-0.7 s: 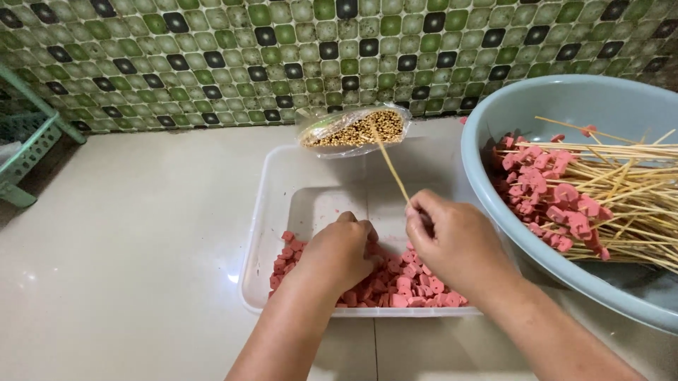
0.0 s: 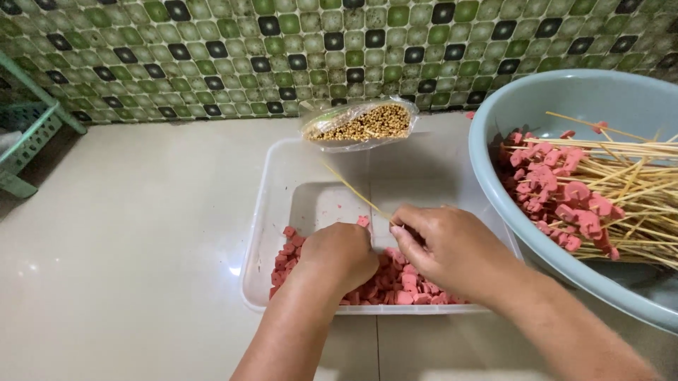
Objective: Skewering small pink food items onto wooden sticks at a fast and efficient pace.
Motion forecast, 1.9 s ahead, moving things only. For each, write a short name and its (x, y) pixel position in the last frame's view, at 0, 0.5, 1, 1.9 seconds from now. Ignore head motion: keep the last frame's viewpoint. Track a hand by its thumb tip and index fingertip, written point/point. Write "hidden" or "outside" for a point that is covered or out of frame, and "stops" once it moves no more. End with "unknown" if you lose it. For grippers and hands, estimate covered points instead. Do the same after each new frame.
left hand: (366, 254)/(359, 251) (404, 285)/(371, 273) (389, 282)/(374, 270) (308, 182)/(314, 181)

